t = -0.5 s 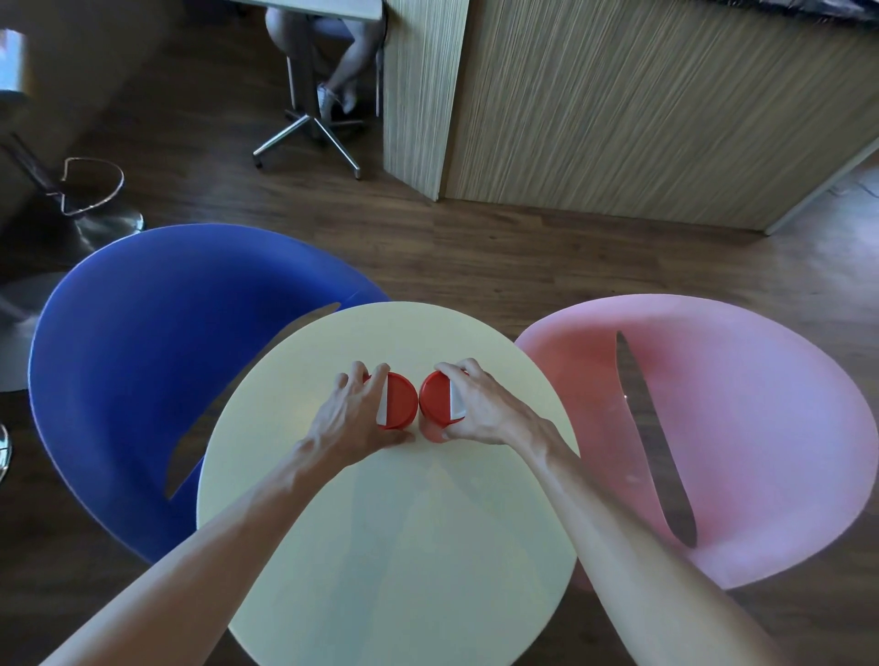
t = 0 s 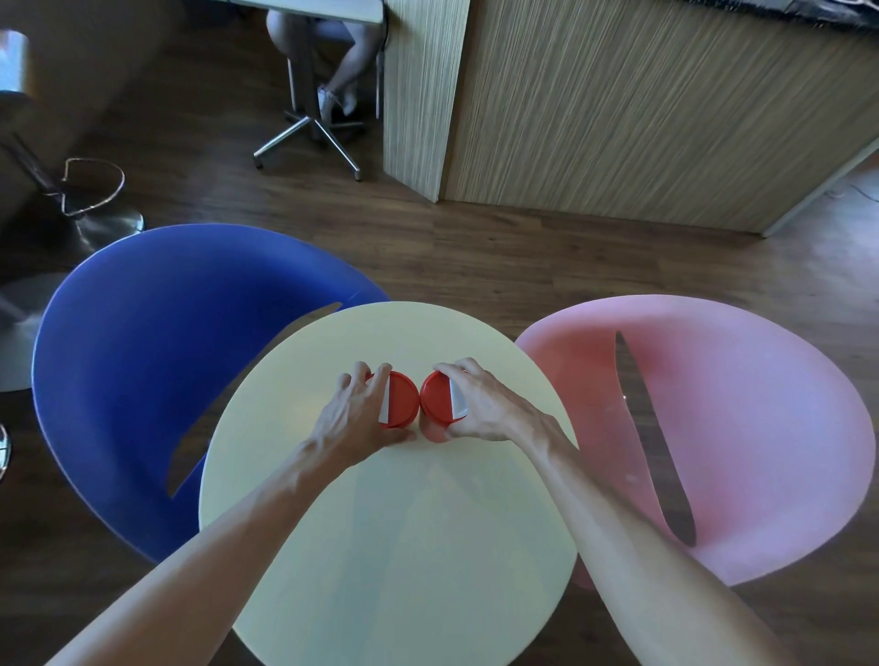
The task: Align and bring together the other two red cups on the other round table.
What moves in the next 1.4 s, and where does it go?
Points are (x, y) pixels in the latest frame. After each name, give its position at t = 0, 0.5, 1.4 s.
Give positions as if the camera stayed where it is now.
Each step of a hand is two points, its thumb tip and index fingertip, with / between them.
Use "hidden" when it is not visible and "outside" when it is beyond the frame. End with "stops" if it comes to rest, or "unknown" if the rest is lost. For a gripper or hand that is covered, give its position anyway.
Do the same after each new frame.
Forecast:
left hand: (413, 438)/(389, 370) (426, 445)/(405, 393) outside

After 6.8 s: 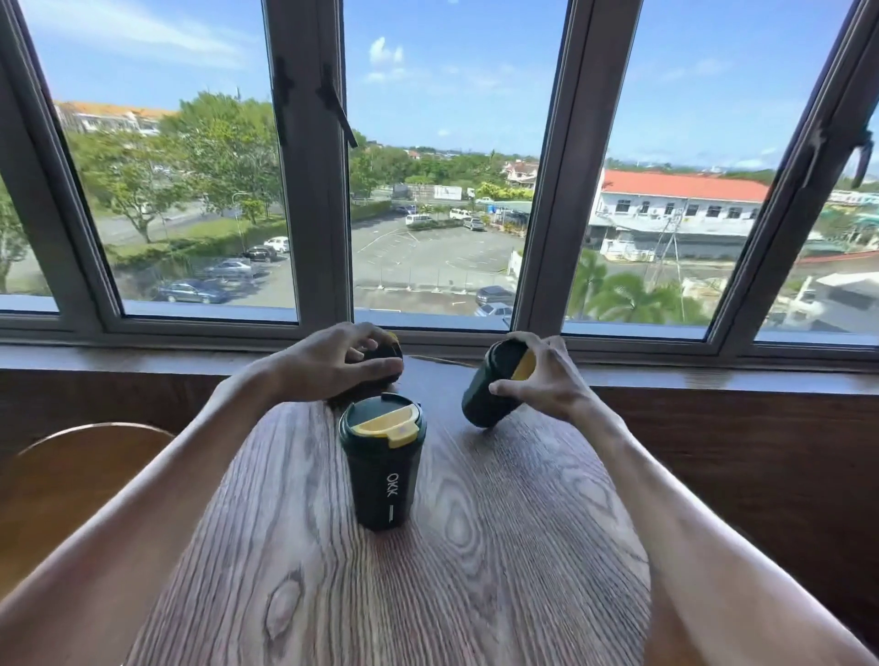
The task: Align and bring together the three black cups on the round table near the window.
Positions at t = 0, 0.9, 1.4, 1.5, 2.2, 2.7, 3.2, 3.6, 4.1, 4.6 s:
black cup with yellow lid flap: (383, 463) (383, 463) (383, 463) (383, 463) (383, 463) (383, 463) (383, 463) (387, 453) (391, 416) (391, 413)
black cup with yellow lid flap: (496, 384) (493, 386) (494, 389) (495, 388) (427, 366) (418, 369) stops
left hand: (403, 368)/(399, 346) (403, 370)/(386, 321) unknown
right hand: (493, 392)/(504, 342) (480, 384)/(484, 336) (474, 387)/(488, 325) (476, 388)/(493, 328) (415, 372)/(433, 320) (409, 377)/(425, 322) (436, 422)/(464, 356) (402, 493)/(401, 446) (394, 440)/(406, 403) (388, 440)/(410, 398)

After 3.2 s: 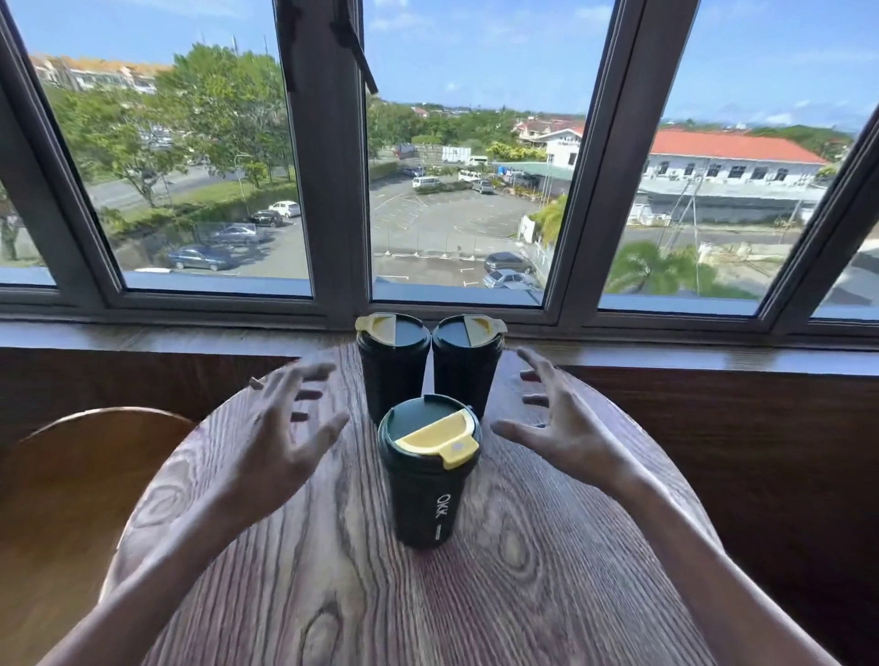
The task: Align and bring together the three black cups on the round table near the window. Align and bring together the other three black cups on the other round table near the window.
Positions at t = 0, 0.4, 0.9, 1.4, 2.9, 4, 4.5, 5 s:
black cup with yellow lid flap: (429, 471) (432, 465) (432, 417) (431, 414) hidden hidden hidden hidden
left hand: (354, 418)/(340, 367) (425, 532)/(402, 454) (417, 452)/(411, 398) (414, 448)/(412, 396) outside unknown
right hand: (486, 427)/(515, 345) (452, 513)/(447, 456) (437, 446)/(448, 401) (430, 446)/(453, 395) outside unknown

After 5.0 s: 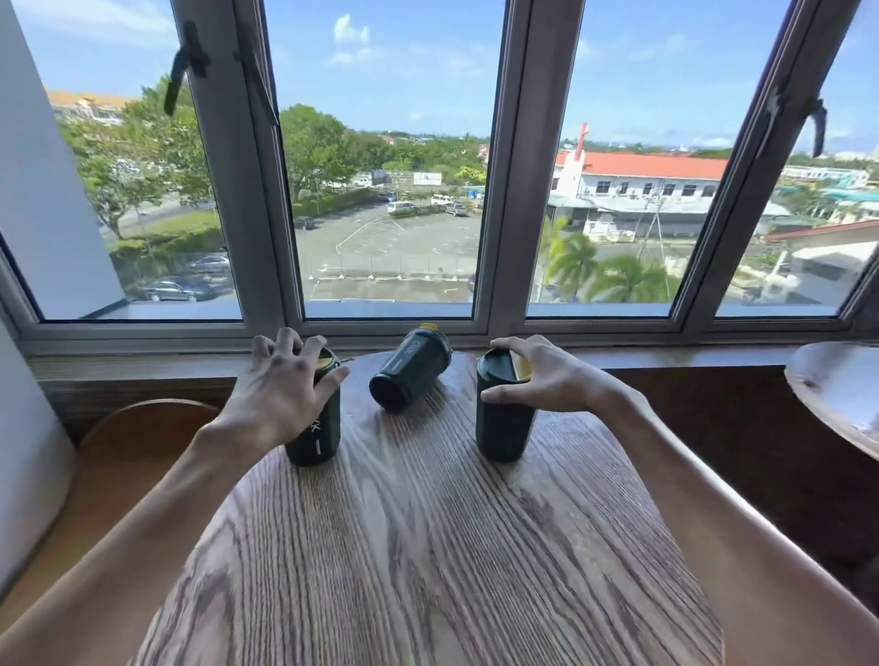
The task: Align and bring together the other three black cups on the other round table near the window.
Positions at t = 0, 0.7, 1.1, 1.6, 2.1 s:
black cup with yellow lid flap: (411, 368) (425, 370) (413, 391) (399, 403) (448, 464)
left hand: (350, 368)/(320, 343) (468, 356)/(431, 326) (465, 354)/(414, 316) (443, 389)/(396, 331) (502, 443)/(429, 368)

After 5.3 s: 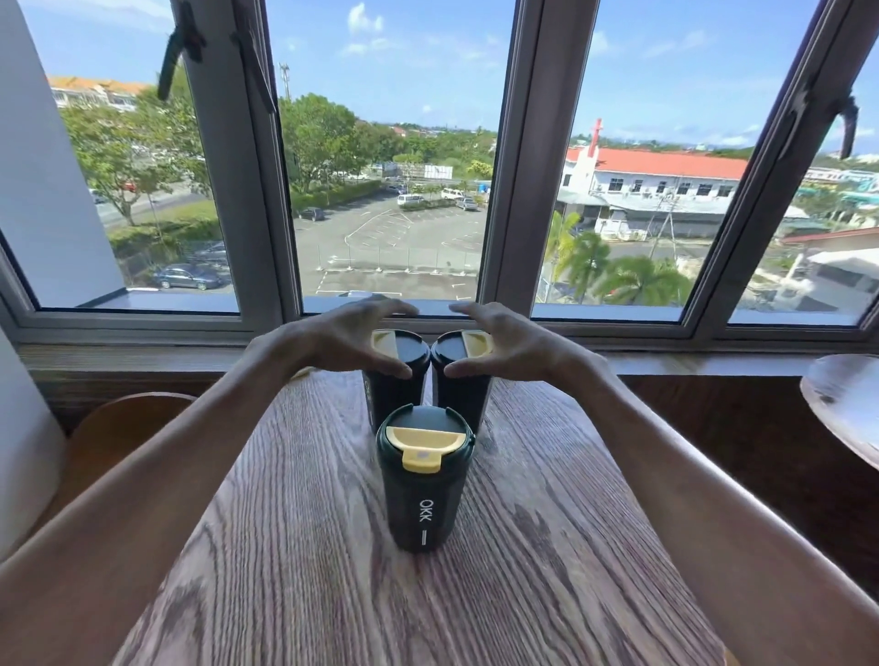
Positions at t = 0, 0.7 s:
left hand: (411, 376)/(418, 311) (401, 535)/(393, 476)
right hand: (449, 374)/(453, 306) (443, 527)/(457, 468)

